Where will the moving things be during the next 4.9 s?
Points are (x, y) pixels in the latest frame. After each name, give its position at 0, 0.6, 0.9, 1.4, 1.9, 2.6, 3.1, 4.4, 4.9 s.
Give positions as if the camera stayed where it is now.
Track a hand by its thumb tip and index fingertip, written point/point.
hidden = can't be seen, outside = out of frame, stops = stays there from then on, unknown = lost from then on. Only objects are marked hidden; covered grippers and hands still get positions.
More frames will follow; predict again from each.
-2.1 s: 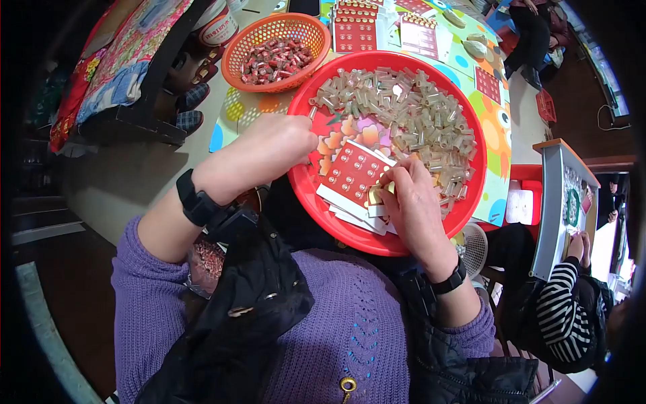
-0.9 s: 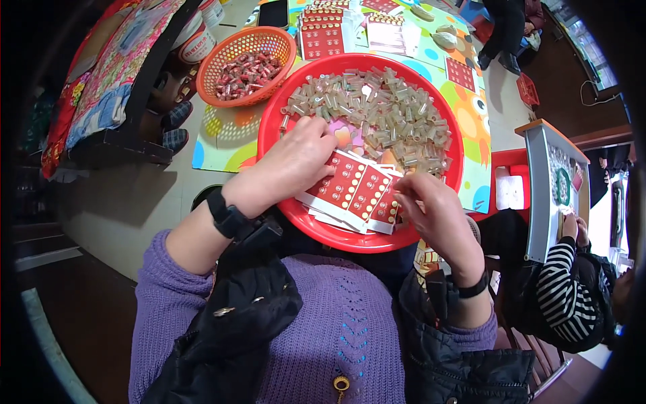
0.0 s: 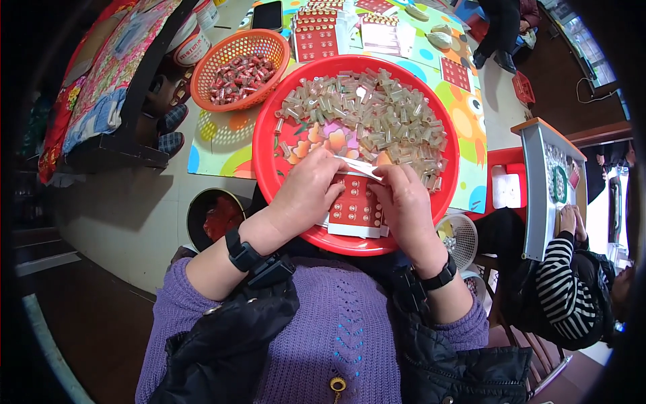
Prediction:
left hand: (339, 184)/(343, 168) (349, 179)/(352, 160) (349, 180)/(355, 162) (344, 188)/(342, 185) (282, 152)/(279, 149) (356, 185)/(361, 177) (353, 176)/(358, 171) (356, 176)/(358, 165) (361, 177)/(367, 162)
right hand: (377, 187)/(380, 175) (388, 177)/(388, 170) (385, 183)/(384, 166) (379, 186)/(379, 179) (374, 185)/(377, 179) (373, 172)/(378, 169) (368, 192)/(369, 183) (365, 175)/(371, 173) (371, 175)/(375, 174)

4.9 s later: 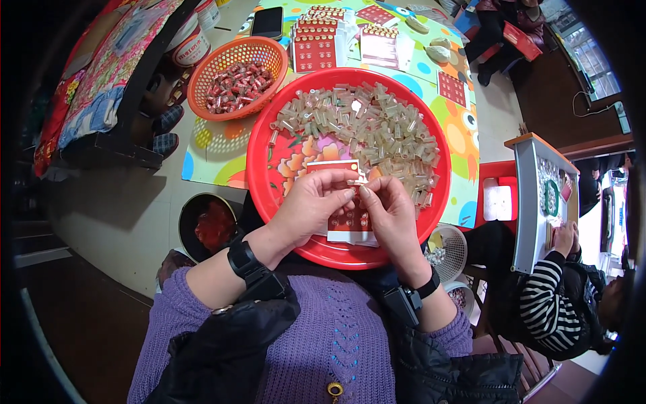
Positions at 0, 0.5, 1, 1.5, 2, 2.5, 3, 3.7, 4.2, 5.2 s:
small clear tube: (349, 187) (346, 189) (346, 192) (353, 191) (352, 191) (317, 149) hidden hidden hidden hidden
left hand: (353, 192)/(359, 176) (343, 185)/(344, 176) (343, 190)/(352, 179) (350, 193)/(354, 182) (347, 191)/(354, 180) (313, 149)/(315, 149) (332, 133)/(331, 127) (340, 194)/(345, 184) (340, 197)/(345, 186) (338, 192)/(346, 179)
right hand: (362, 189)/(367, 189) (370, 186)/(375, 186) (357, 195)/(363, 193) (362, 192)/(366, 190) (369, 187)/(367, 179) (357, 195)/(357, 182) (357, 208)/(352, 185) (364, 193)/(371, 193) (353, 196)/(360, 198) (363, 192)/(358, 183)

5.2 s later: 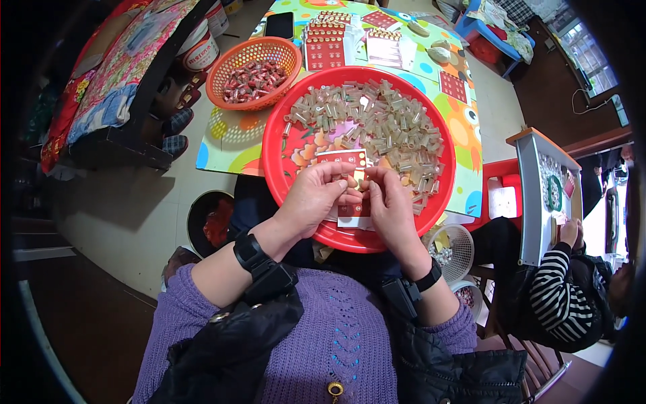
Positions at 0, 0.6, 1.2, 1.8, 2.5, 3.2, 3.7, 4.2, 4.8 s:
red label sheet: (355, 204) (356, 203) (352, 204) (355, 205) (354, 206) (347, 204) (347, 205) (361, 178) (345, 176)
small clear tube: (353, 183) (352, 185) (350, 186) (355, 190) (355, 189) (319, 133) hidden hidden hidden
left hand: (349, 180)/(356, 168) (345, 191)/(355, 157) (340, 189)/(349, 152) (344, 194)/(355, 165) (343, 192)/(352, 167) (319, 137)/(326, 136) (345, 146)/(344, 140) (319, 167)/(322, 161) (312, 166)/(319, 155)
right hand: (372, 181)/(368, 173) (368, 184)/(362, 174) (362, 187)/(360, 182) (364, 190)/(362, 188) (364, 189)/(360, 188) (354, 192)/(352, 174) (346, 188)/(348, 176) (338, 201)/(340, 183) (326, 201)/(332, 194)

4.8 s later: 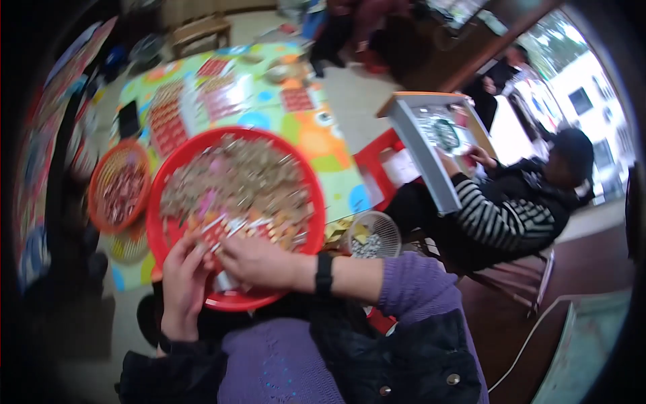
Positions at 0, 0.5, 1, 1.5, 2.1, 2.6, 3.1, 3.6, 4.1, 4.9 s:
red label sheet: (234, 237) (245, 260) (245, 262) (245, 264) (248, 261) (249, 256) (231, 252) (236, 258) (239, 247) (252, 244)
left hand: (200, 246)/(202, 233) (218, 246)/(222, 229) (222, 243)/(224, 230) (225, 243)/(226, 228) (218, 243)/(222, 225) (126, 183)/(127, 165) (216, 248)/(211, 241) (222, 257)/(219, 247) (217, 200)/(214, 196) (237, 242)/(239, 230)
right hand: (229, 267)/(231, 258) (234, 232)/(237, 232) (233, 234)/(237, 232) (234, 236)/(233, 235) (250, 242)/(237, 225) (253, 232)/(251, 230) (248, 239)/(243, 218) (255, 235)/(246, 228) (253, 235)/(249, 228) (254, 230)/(257, 227)

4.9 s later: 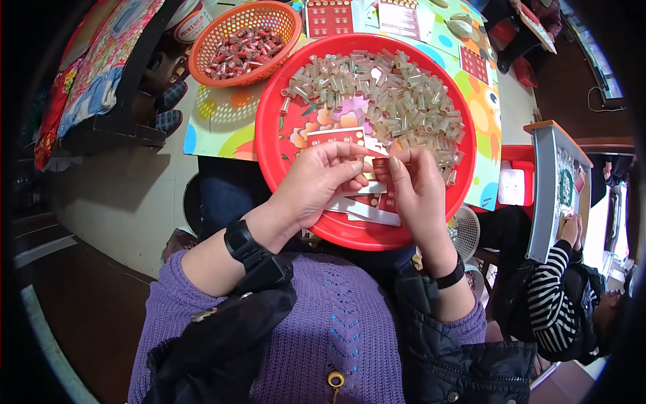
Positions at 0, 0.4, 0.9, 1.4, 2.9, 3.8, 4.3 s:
red label sheet: (374, 176) (369, 178) (368, 182) (370, 181) (346, 176) hidden hidden
left hand: (362, 165)/(368, 154) (361, 163)/(369, 153) (367, 165)/(373, 152) (362, 161)/(374, 150) (328, 148)/(336, 151) (331, 165)/(329, 156) (338, 153)/(343, 147)
right hand: (384, 163)/(388, 161) (380, 161)/(382, 162) (378, 161)/(377, 157) (387, 158)/(381, 149) (358, 174)/(357, 165) (374, 152)/(372, 138) (365, 144)/(363, 134)

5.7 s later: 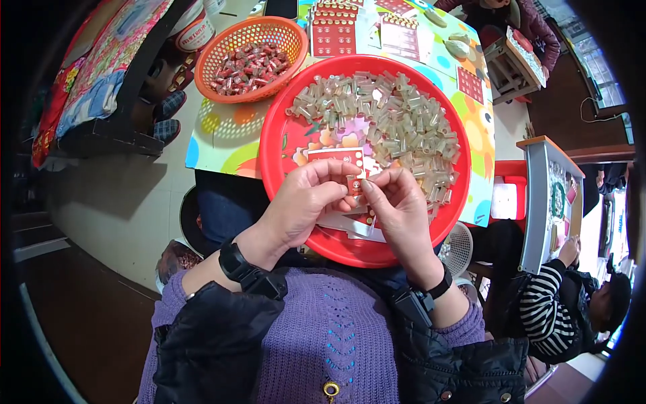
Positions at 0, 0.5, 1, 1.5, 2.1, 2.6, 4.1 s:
red label sheet: (361, 205) (360, 204) (358, 200) (350, 192) (352, 192) (350, 191) (362, 187)
small clear tube: (350, 186) (358, 184) (353, 185) (318, 151) hidden hidden hidden
left hand: (347, 187)/(357, 171) (354, 187)/(358, 175) (349, 184)/(357, 170) (313, 153)/(324, 141) (331, 125)/(334, 121) (334, 134)/(331, 131) (340, 179)/(348, 165)
right hand: (366, 185)/(373, 183) (364, 187)/(369, 186) (370, 185)/(368, 175) (355, 188)/(351, 170) (360, 190)/(354, 173) (360, 188)/(353, 168) (370, 174)/(373, 178)

